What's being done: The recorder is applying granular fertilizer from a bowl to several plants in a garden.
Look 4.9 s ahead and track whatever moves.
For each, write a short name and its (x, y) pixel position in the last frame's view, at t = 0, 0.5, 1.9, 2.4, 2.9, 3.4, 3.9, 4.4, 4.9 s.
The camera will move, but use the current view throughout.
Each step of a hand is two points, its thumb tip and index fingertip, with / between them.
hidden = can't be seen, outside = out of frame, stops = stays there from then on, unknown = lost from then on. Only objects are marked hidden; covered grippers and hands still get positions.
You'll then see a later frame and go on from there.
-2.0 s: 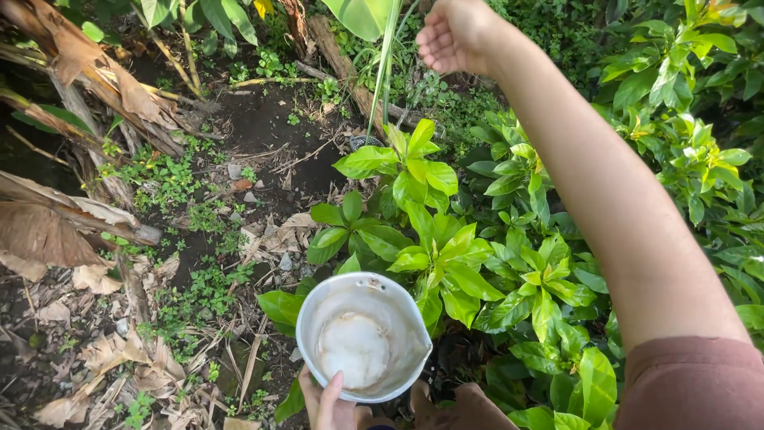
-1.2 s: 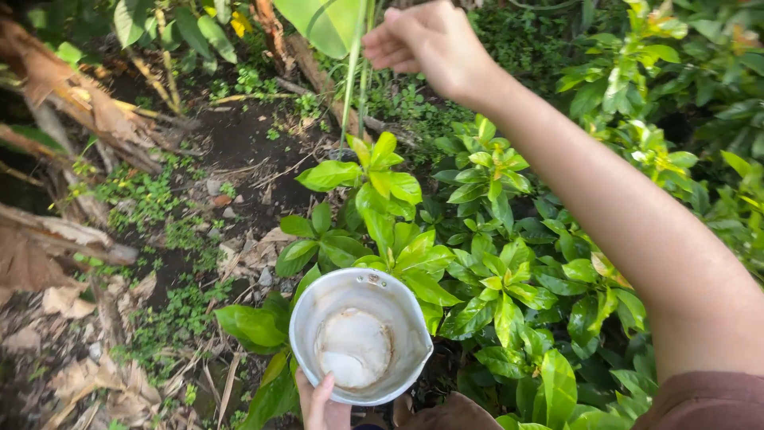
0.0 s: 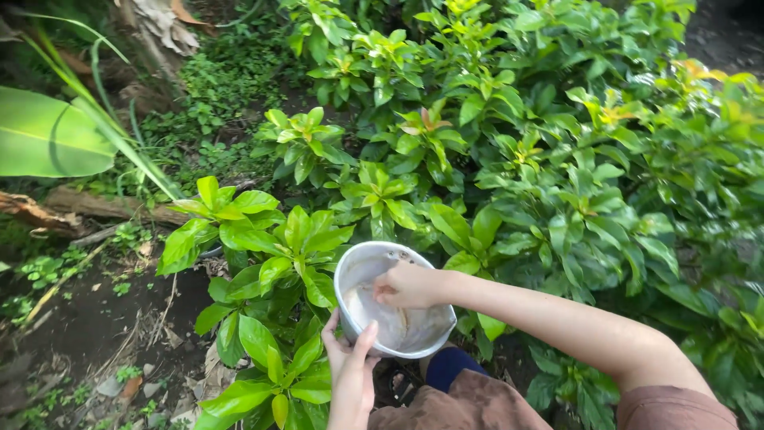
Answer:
metal bowl with a spout: (393, 300) (400, 306) (374, 327) (375, 313) (381, 308) (365, 331) (349, 337) (431, 296) (596, 343)
left hand: (370, 329)/(340, 312) (381, 339)/(343, 314) (362, 366)/(341, 348) (362, 356)/(326, 343) (373, 349)/(319, 322) (342, 362)/(318, 347) (325, 368)/(302, 353) (401, 322)/(378, 293) (576, 359)/(522, 311)
right hand: (382, 301)/(379, 298) (388, 321)/(399, 324) (616, 125)/(607, 166) (541, 176)/(519, 150) (357, 306)/(361, 306) (366, 251)/(378, 268) (465, 21)/(453, 41) (518, 195)/(509, 189) (582, 343)/(591, 352)

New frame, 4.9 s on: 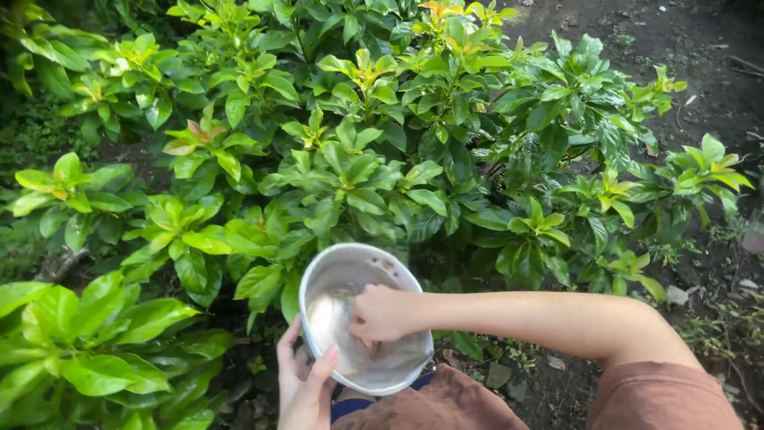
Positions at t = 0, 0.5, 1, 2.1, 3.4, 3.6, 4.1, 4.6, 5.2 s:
metal bowl with a spout: (364, 320) (373, 354) (397, 354) (450, 362) (390, 384) (405, 381) (487, 374) (623, 326) (667, 288)
left hand: (332, 352)/(297, 317) (356, 401)/(330, 380) (381, 399)/(351, 374) (432, 384)/(398, 360) (358, 406)/(347, 375) (373, 400)/(359, 368) (458, 386)/(435, 350) (612, 344)/(564, 303) (658, 303)/(608, 280)
right hand: (349, 327)/(367, 329) (436, 196)/(450, 222) (600, 136)/(598, 168) (452, 382)/(463, 397) (751, 259)/outside outside (575, 366)/(561, 344) (605, 325)/(606, 323) outside

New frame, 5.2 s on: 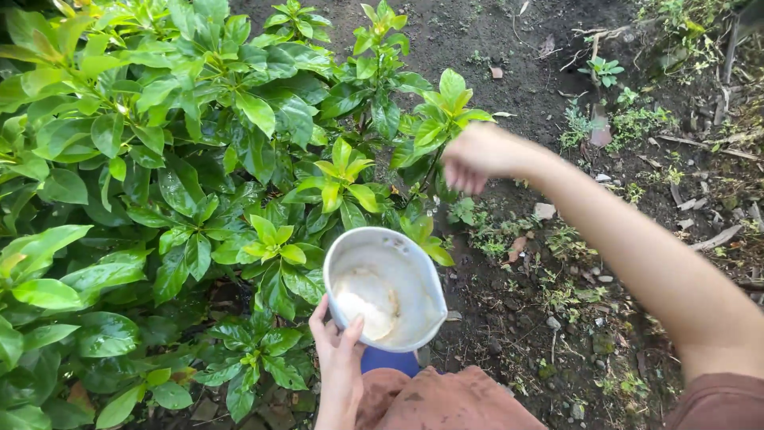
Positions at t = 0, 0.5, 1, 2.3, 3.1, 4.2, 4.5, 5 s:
metal bowl with a spout: (384, 289) (379, 252) (373, 158) outside outside outside outside outside
left hand: (360, 320)/(329, 298) (353, 282)/(325, 268) (356, 183)/(320, 182) (392, 21)/(406, 19) (374, 35)/(361, 41) (223, 7)/outside outside outside
right hand: (450, 155)/(454, 182) outside/(460, 21) outside outside outside outside outside outside

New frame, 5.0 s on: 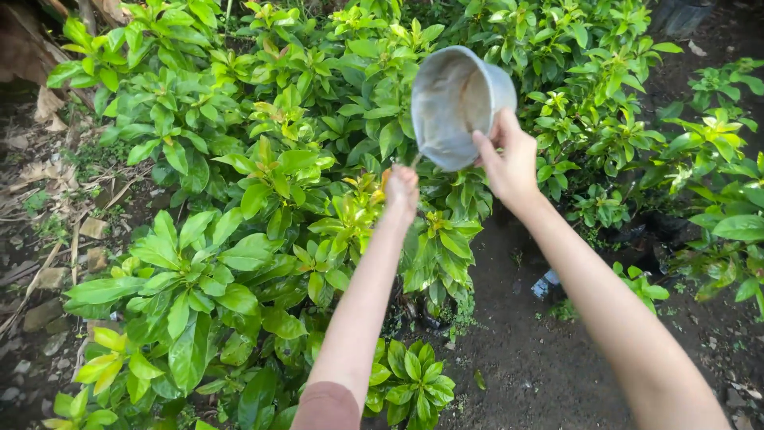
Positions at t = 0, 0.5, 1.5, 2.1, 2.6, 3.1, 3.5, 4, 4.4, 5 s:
metal bowl with a spout: (461, 107) (304, 87) (298, 254) outside outside outside outside outside hidden hidden
left hand: (398, 165)/(412, 166) (304, 151)/(323, 146) (269, 223)/(282, 216) (525, 424)/(523, 402) outside outside outside outside unknown
right hand: (476, 135)/(491, 138) (339, 117)/(361, 118) (353, 292)/(371, 305) outside outside outside outside unknown

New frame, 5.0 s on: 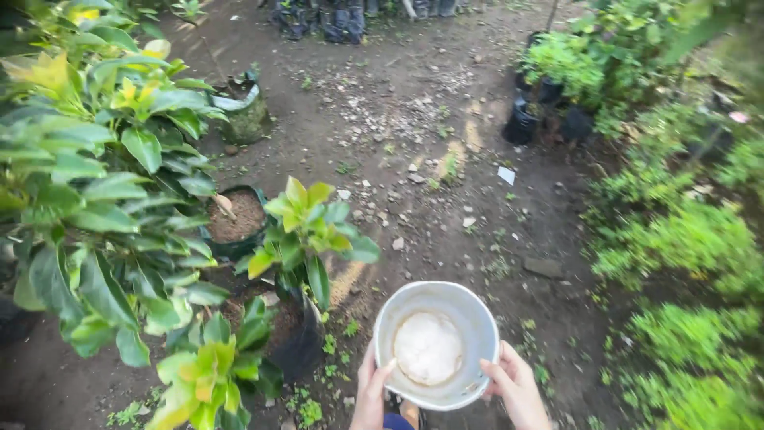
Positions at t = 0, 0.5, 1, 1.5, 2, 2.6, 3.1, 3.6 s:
metal bowl with a spout: (436, 345) (417, 193) (385, 109) (329, 65) (296, 21) outside outside outside
left hand: (391, 360)/(385, 329) (386, 200)/(382, 190) (368, 115)/(356, 117) (312, 69)/(303, 71) (277, 19)/(272, 21) outside outside outside
right hand: (484, 360)/(479, 352) (458, 204)/(458, 207) (415, 106)/(412, 107) (353, 61)/(353, 63) (321, 24)/(319, 24) outside outside outside

